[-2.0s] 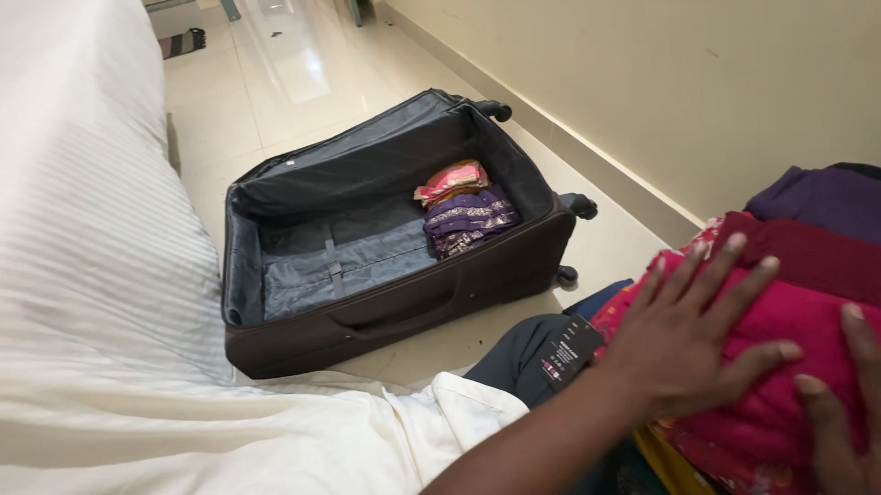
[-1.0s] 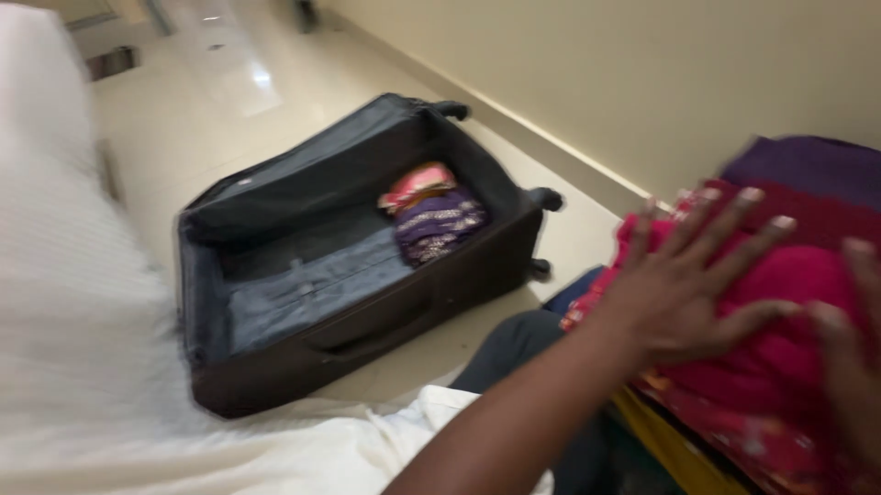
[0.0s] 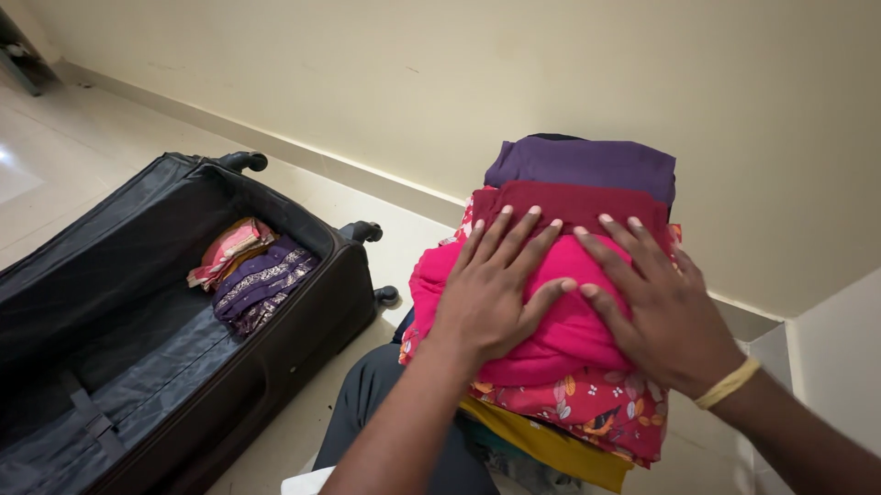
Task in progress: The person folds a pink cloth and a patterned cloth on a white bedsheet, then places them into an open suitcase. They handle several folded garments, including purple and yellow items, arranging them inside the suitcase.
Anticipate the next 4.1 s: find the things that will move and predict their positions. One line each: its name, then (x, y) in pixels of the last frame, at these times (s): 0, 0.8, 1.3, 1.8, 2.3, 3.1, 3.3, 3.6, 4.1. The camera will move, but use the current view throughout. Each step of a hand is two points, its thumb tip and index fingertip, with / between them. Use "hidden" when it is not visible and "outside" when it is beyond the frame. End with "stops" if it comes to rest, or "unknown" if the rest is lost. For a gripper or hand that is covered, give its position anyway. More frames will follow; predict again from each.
pink and beige checked cloth: (230, 250) (230, 250) (230, 250) (230, 250) (230, 250) (230, 250) (221, 246) (216, 261) (147, 274)
left hand: (566, 282)/(554, 219) (347, 276)/(332, 225) (209, 304)/(189, 280) (244, 314)/(219, 277) (274, 348)/(242, 318) (251, 326)/(205, 305) (247, 324)/(198, 306) (244, 322)/(195, 307) (177, 326)/(193, 308)
right hand: (586, 296)/(583, 232) (388, 267)/(380, 220) (217, 300)/(242, 284) (244, 283)/(239, 283) (272, 274)/(259, 263) (255, 257)/(239, 243) (237, 250)/(236, 239) (201, 243)/(210, 231) (140, 236)/(132, 229)

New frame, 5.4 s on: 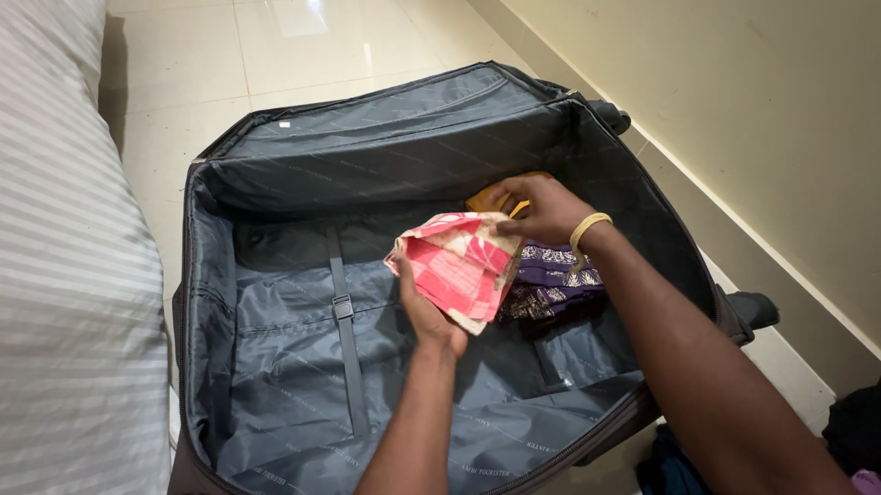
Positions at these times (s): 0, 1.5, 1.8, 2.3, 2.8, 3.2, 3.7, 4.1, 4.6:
pink and beige checked cloth: (458, 265) (473, 248) (475, 242) (474, 252) (471, 264) (446, 277) (443, 288) (445, 298) (422, 252)
left hand: (397, 257)/(432, 232) (448, 253)/(421, 237) (475, 247)/(428, 230) (442, 258)/(425, 241) (444, 245)/(428, 243) (429, 271)/(406, 260) (411, 296)/(415, 253) (437, 325)/(446, 236) (435, 227)/(366, 172)
right hand: (494, 232)/(492, 210) (485, 200)/(483, 194) (479, 202)/(475, 196) (472, 218)/(458, 209) (484, 244)/(475, 217) (485, 243)/(481, 229) (470, 230)/(460, 199) (457, 230)/(456, 213) (372, 325)/(360, 305)

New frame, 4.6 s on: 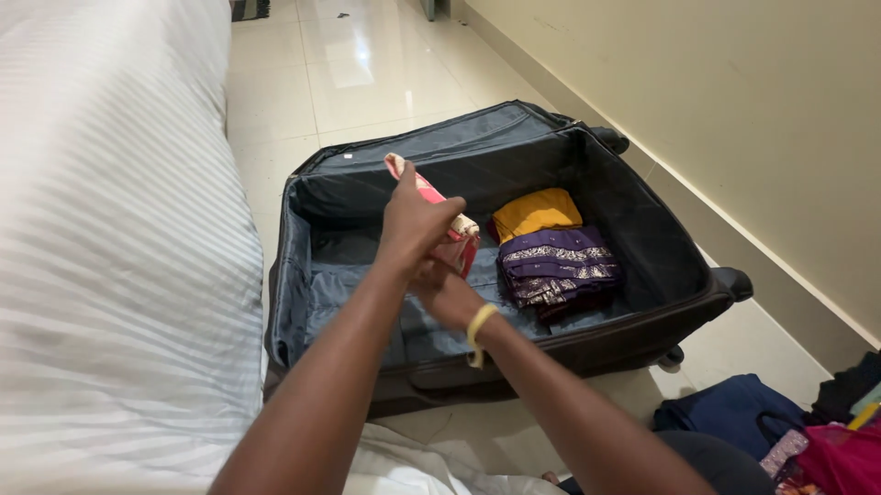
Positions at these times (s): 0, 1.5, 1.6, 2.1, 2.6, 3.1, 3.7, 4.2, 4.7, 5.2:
pink and beige checked cloth: (446, 223) (439, 271) (437, 279) (421, 353) outside outside outside stops
left hand: (456, 203)/(403, 165) (326, 266)/(375, 243) (307, 277)/(365, 252) (207, 391)/(310, 325) outside outside outside outside outside outside
right hand: (407, 286)/(397, 272) (525, 227)/(462, 218) (525, 233)/(458, 225) (530, 296)/(442, 290) (442, 476)/(341, 479) outside outside outside outside outside

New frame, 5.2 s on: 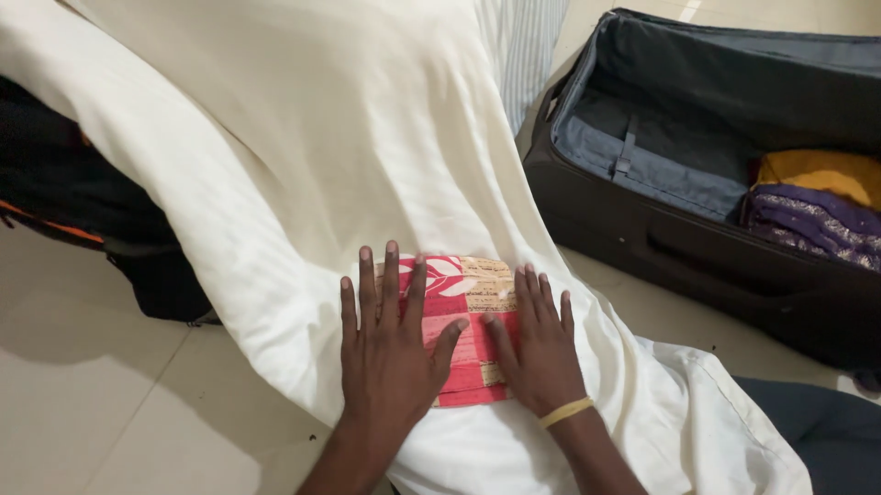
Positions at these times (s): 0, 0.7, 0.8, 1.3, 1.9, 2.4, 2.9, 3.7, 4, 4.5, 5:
pink and beige checked cloth: (452, 329) (452, 329) (447, 331) (443, 331) (452, 257) (418, 315) (419, 318) (419, 318) (419, 318) (419, 318) (424, 324)
left hand: (457, 322)/(422, 258) (424, 315)/(386, 258) (405, 305)/(371, 248) (398, 320)/(372, 295) (352, 276)/(379, 267) (381, 338)/(367, 257) (405, 316)/(396, 263) (400, 297)/(365, 242) (426, 314)/(405, 257) (430, 314)/(390, 256) (388, 296)/(354, 279)
right hand: (489, 320)/(520, 274) (503, 311)/(505, 288) (498, 301)/(498, 296) (488, 310)/(486, 305) (525, 277)/(509, 264) (457, 316)/(458, 276) (439, 323)/(444, 268) (448, 317)/(487, 262) (442, 317)/(444, 274) (445, 319)/(460, 268) (411, 331)/(423, 277)

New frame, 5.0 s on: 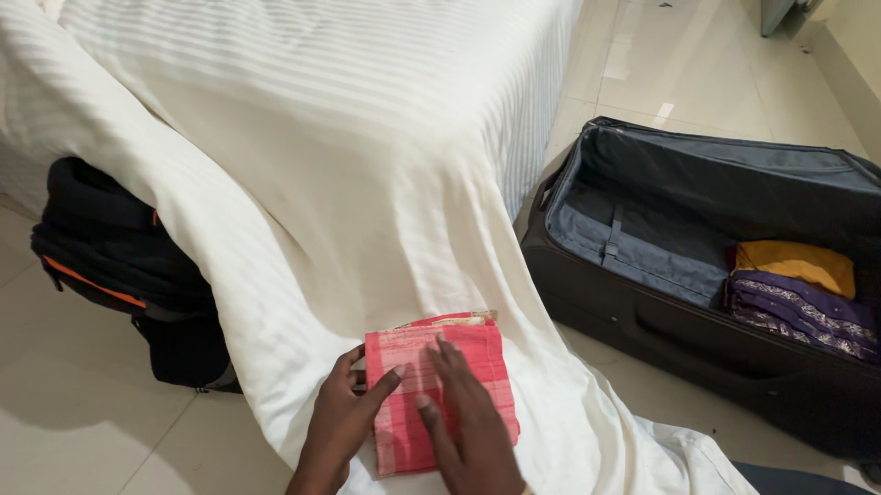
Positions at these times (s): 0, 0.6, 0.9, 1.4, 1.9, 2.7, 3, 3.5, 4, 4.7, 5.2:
pink and beige checked cloth: (438, 392) (477, 355) (401, 368) (439, 373) (434, 381) (485, 343) (543, 314) (670, 256) outside outside hidden
left hand: (404, 365)/(371, 350) (476, 341)/(447, 295) (494, 361)/(466, 285) (457, 399)/(437, 333) (420, 388)/(377, 361) (457, 348)/(427, 300) (521, 316)/(504, 269) (650, 272)/(631, 197) outside outside outside
right hand: (427, 399)/(436, 347) (504, 359)/(458, 334) (543, 358)/(466, 334) (543, 351)/(469, 338) (543, 353)/(466, 342) (613, 336)/(517, 315) (687, 319)/(581, 291) (817, 257)/(732, 232) outside unknown

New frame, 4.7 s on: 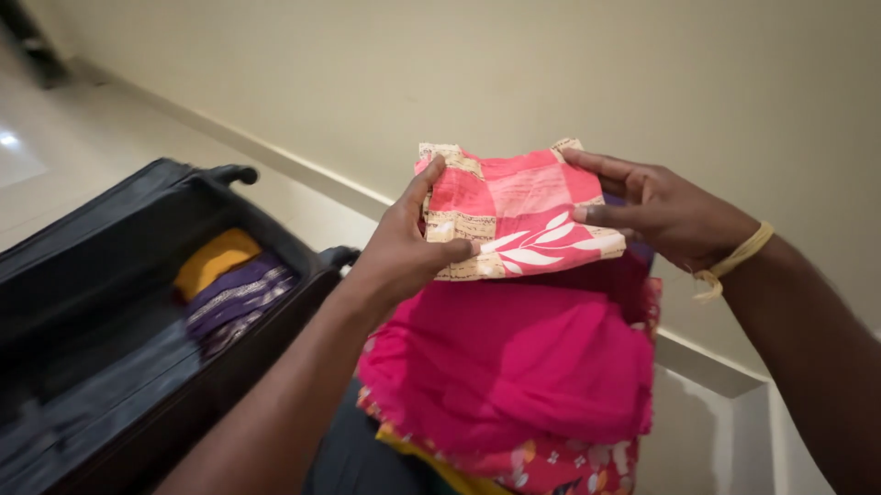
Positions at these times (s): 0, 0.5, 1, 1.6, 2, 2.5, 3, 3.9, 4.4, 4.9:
pink and beige checked cloth: (516, 213) (584, 196) (548, 201) (548, 201) (548, 201) (548, 201) (548, 201) (548, 201) (548, 201) hidden
left hand: (473, 246)/(434, 160) (541, 213)/(518, 140) (565, 187)/(561, 146) (555, 208)/(525, 170) (562, 230)/(557, 199) (546, 225)/(531, 192) (526, 239)/(499, 205) (268, 294)/(259, 249) (203, 296)/(190, 246) (183, 300)/(195, 263)
right hand: (576, 211)/(561, 155) (651, 212)/(646, 166) (634, 193)/(666, 143) (595, 222)/(609, 186) (579, 225)/(567, 191) (564, 236)/(551, 198) (567, 226)/(562, 189) (286, 287)/(277, 247) (247, 270)/(226, 248) (246, 264)/(217, 265)

